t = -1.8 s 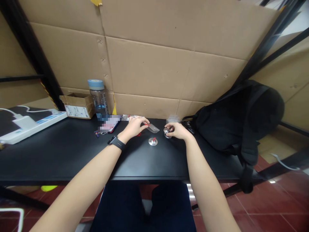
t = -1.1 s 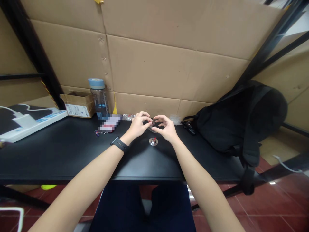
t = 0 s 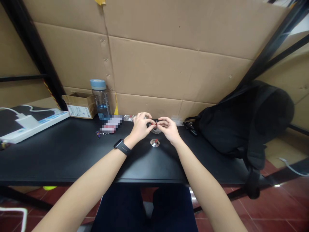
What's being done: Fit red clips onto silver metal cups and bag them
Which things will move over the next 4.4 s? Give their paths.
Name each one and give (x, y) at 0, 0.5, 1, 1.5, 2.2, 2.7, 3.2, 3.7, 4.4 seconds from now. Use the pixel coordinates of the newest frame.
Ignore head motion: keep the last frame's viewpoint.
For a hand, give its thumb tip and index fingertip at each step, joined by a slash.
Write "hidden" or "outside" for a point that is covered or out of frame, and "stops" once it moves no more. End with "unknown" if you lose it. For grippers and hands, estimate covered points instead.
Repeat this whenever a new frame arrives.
silver metal cup with red clip: (155, 143) (155, 143) (154, 143) (154, 134) (157, 125) (161, 123) (166, 121) (163, 128) (161, 134)
silver metal cup: (156, 124) (156, 128) (148, 130) (150, 128) (154, 125) (160, 123) (164, 121) (162, 128) (160, 134)
small red clip: (153, 124) (156, 128) (152, 127) (148, 125) (153, 123) (157, 122) (162, 121) hidden hidden
left hand: (155, 125)/(155, 125) (157, 130)/(155, 130) (150, 128)/(150, 129) (149, 124)/(149, 125) (154, 124)/(154, 125) (151, 127)/(151, 128) (150, 133)/(155, 130) (154, 137)/(152, 136) (154, 137)/(152, 133)
right hand: (157, 125)/(159, 120) (156, 128)/(158, 123) (156, 142)/(155, 138) (157, 134)/(157, 135) (157, 126)/(157, 120) (161, 123)/(161, 118) (163, 123)/(165, 116) (161, 134)/(160, 125) (159, 141)/(160, 135)

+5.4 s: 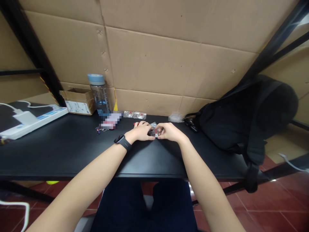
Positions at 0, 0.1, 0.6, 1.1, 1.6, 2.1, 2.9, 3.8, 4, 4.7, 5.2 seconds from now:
small clear plastic bag: (154, 130) (153, 130) (155, 130) (155, 131) (156, 131) (157, 128) (157, 128) (157, 125) (158, 127) (154, 123) (150, 116)
left hand: (155, 139)/(153, 130) (155, 139)/(153, 130) (155, 139)/(154, 129) (154, 138)/(155, 127) (150, 125)/(156, 122) (153, 128)/(152, 129) (157, 133)/(155, 129) (151, 126)/(155, 116) (152, 127)/(153, 115) (135, 116)/(135, 116) (135, 118)/(135, 117)
right hand: (159, 138)/(155, 132) (159, 138)/(155, 131) (157, 132)/(156, 126) (155, 128)/(156, 123) (162, 125)/(161, 123) (162, 130)/(162, 129) (158, 132)/(158, 128) (162, 126)/(162, 128) (162, 126)/(163, 130) (157, 123)/(154, 122) (154, 117)/(154, 116)

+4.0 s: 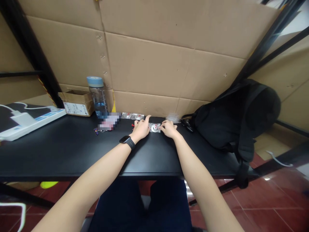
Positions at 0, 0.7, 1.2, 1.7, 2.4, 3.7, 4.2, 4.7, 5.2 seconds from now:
small clear plastic bag: (155, 128) (152, 124) (148, 117) stops
small clear plastic bag: hidden hidden hidden (171, 119) (163, 119) (154, 126) stops
silver metal cup: hidden hidden hidden (167, 131) (167, 131) (168, 126) (163, 121) (159, 122) (156, 121)
small red clip: hidden hidden hidden hidden hidden hidden (141, 121) (145, 120) (149, 121)
left hand: (149, 128)/(151, 117) (134, 118)/(133, 117) (133, 119)/(133, 118) (136, 122)/(136, 122) (136, 122)/(137, 122) (136, 123)/(137, 122) (142, 122)/(141, 122) (147, 121)/(146, 120) (150, 121)/(150, 122)
right hand: (159, 127)/(160, 130) (155, 124)/(152, 123) (152, 118)/(151, 118) (177, 121)/(177, 118) (167, 117)/(166, 118) (166, 131)/(166, 124) (162, 125)/(162, 118) (159, 125)/(159, 119) (155, 127)/(156, 119)

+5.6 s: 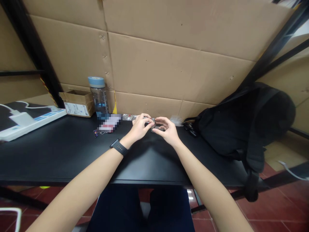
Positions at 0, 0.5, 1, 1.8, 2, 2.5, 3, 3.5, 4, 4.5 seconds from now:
silver metal cup: (154, 123) (154, 124) (152, 123) (153, 126) (154, 127) (154, 133) (153, 138) (154, 143) stops
small red clip: (152, 123) (152, 123) (151, 123) (152, 127) (152, 128) (153, 132) (156, 137) (155, 140) stops
left hand: (153, 123)/(153, 125) (153, 124)/(153, 126) (153, 124)/(153, 125) (152, 120)/(152, 120) (153, 125)/(153, 124) (153, 137)/(152, 132) (136, 124)/(139, 123) (133, 126)/(134, 127) (131, 127)/(132, 128) (134, 128)/(133, 129)
right hand: (153, 130)/(156, 120) (153, 130)/(158, 122) (154, 125)/(156, 126) (155, 127)/(156, 129) (155, 129)/(155, 130) (156, 130)/(155, 131) (157, 135)/(157, 136) (162, 132)/(160, 132) (169, 139)/(167, 133) (169, 139)/(167, 132)

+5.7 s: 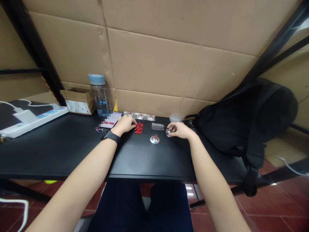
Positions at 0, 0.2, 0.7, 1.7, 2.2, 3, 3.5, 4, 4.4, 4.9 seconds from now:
silver metal cup: (154, 139) (154, 139) (154, 139) (154, 139) (154, 139) (154, 139) (154, 139) (153, 139) (154, 135) (157, 122)
small red clip: (156, 137) (156, 137) (156, 137) (156, 137) (156, 137) (156, 137) (156, 137) (155, 135) (157, 132) (159, 127)
silver metal cup: (169, 131) (169, 132) (169, 131) (155, 120) (154, 120) (155, 123) (149, 129) (147, 124) (147, 122) (155, 122)
small red clip: hidden hidden hidden (152, 120) (153, 121) (155, 124) (149, 125) (145, 121) (146, 120) (153, 121)
left hand: (135, 125)/(136, 124) (134, 125)/(135, 124) (133, 125)/(133, 126) (154, 121)/(154, 121) (154, 121)/(154, 122) (154, 123)/(154, 123) (151, 127)/(150, 127) (145, 122)/(145, 123) (148, 121)/(147, 123) (156, 122)/(155, 122)
right hand: (170, 135)/(168, 129) (170, 135)/(168, 129) (170, 135)/(168, 128) (154, 126)/(157, 117) (155, 123)/(157, 120) (158, 124)/(157, 126) (155, 133)/(156, 130) (155, 139)/(154, 138) (156, 133)/(156, 135) (158, 122)/(159, 122)

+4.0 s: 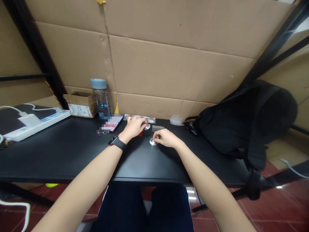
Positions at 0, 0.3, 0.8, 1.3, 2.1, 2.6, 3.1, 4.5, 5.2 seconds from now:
small clear plastic bag: (158, 128) (158, 128) (158, 128) (159, 128) (161, 128) (155, 130) (153, 130) (155, 134) (157, 133)
silver metal cup: (154, 141) (154, 138) (158, 125) (158, 124) (168, 122) (162, 130) (163, 134) hidden hidden
small red clip: (156, 137) (157, 134) (159, 129) (161, 124) (170, 123) (166, 130) (165, 132) hidden hidden
silver metal cup: (147, 126) (148, 124) (156, 124) (157, 124) (166, 121) (161, 130) (162, 134) hidden hidden
small red clip: (145, 123) (146, 122) (153, 124) (154, 124) hidden hidden hidden hidden hidden
left hand: (146, 124)/(146, 126) (148, 123)/(148, 125) (156, 124)/(155, 125) unknown
right hand: (155, 141)/(154, 140) (156, 136)/(157, 137) (158, 124)/(159, 124) (157, 128)/(156, 120) (165, 126)/(165, 116) (161, 136)/(159, 126) (162, 140)/(160, 132) (155, 131)/(155, 126) (160, 134)/(160, 132)

